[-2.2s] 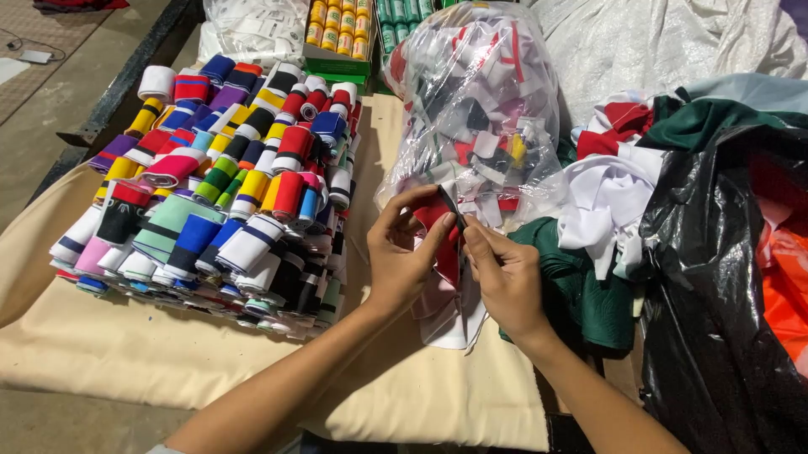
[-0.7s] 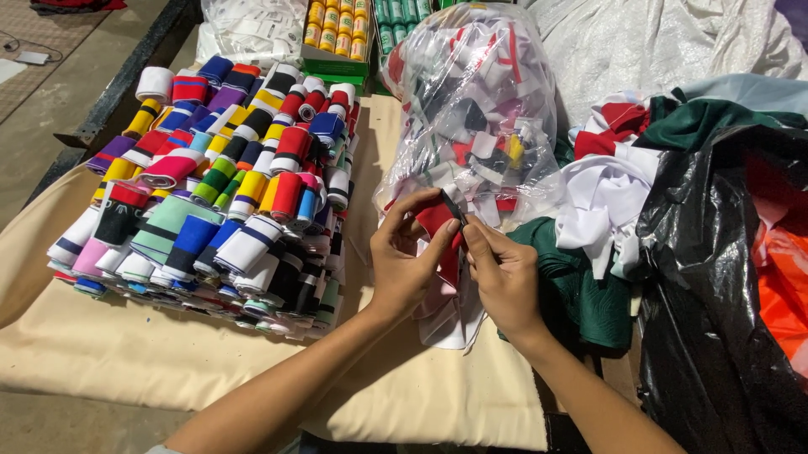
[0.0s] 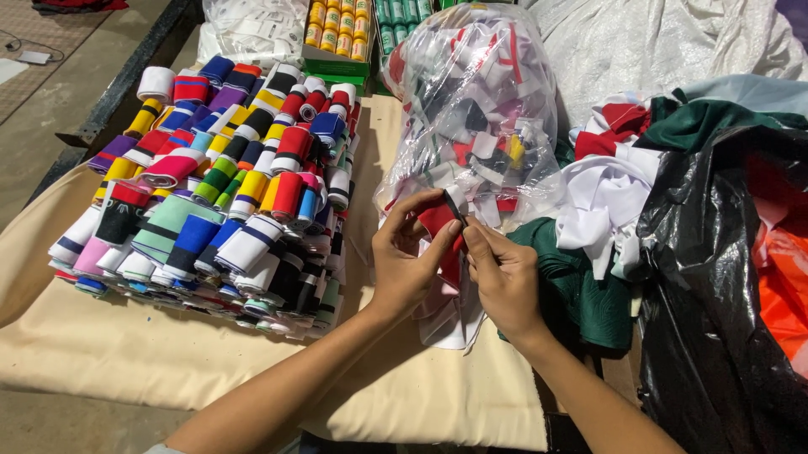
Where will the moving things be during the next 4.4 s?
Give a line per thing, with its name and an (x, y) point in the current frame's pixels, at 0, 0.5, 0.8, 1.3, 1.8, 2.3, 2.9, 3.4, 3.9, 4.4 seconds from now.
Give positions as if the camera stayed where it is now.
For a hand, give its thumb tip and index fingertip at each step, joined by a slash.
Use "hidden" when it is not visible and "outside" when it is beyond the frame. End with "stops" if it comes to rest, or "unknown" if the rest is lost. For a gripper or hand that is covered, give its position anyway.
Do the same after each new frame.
right hand: (471, 234)/(458, 220) (474, 227)/(455, 253) (477, 224)/(467, 266) (476, 225)/(464, 264) (479, 225)/(466, 260) (478, 225)/(471, 264) (470, 216)/(464, 260) (478, 226)/(470, 264) (468, 212)/(458, 260) (477, 226)/(472, 262)

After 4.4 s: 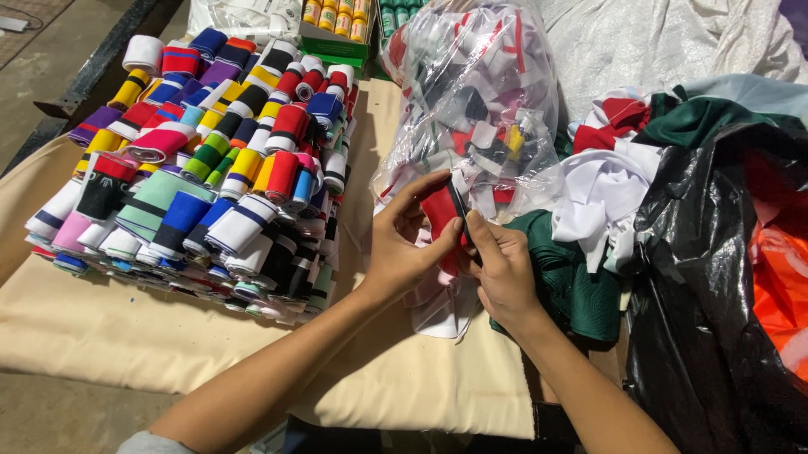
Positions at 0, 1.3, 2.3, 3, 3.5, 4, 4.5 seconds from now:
left hand: (459, 220)/(442, 168) (448, 208)/(436, 167) (453, 211)/(441, 168) (455, 214)/(443, 171) (449, 199)/(447, 174) stops
right hand: (472, 214)/(466, 250) (463, 220)/(453, 209) (464, 221)/(449, 227) (463, 219)/(447, 228) (468, 211)/(454, 249) stops

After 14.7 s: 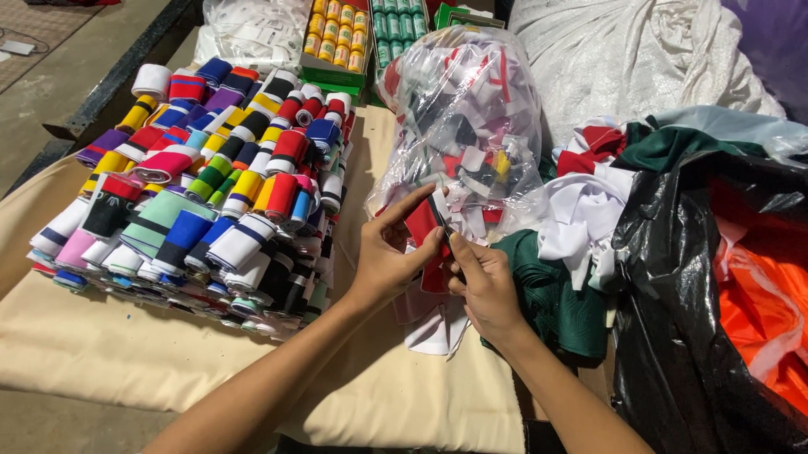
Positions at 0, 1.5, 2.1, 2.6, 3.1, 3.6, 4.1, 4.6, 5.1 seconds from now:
left hand: (445, 235)/(432, 185) (447, 238)/(434, 185) (444, 237)/(433, 182) (441, 216)/(436, 178) (442, 229)/(431, 185) stops

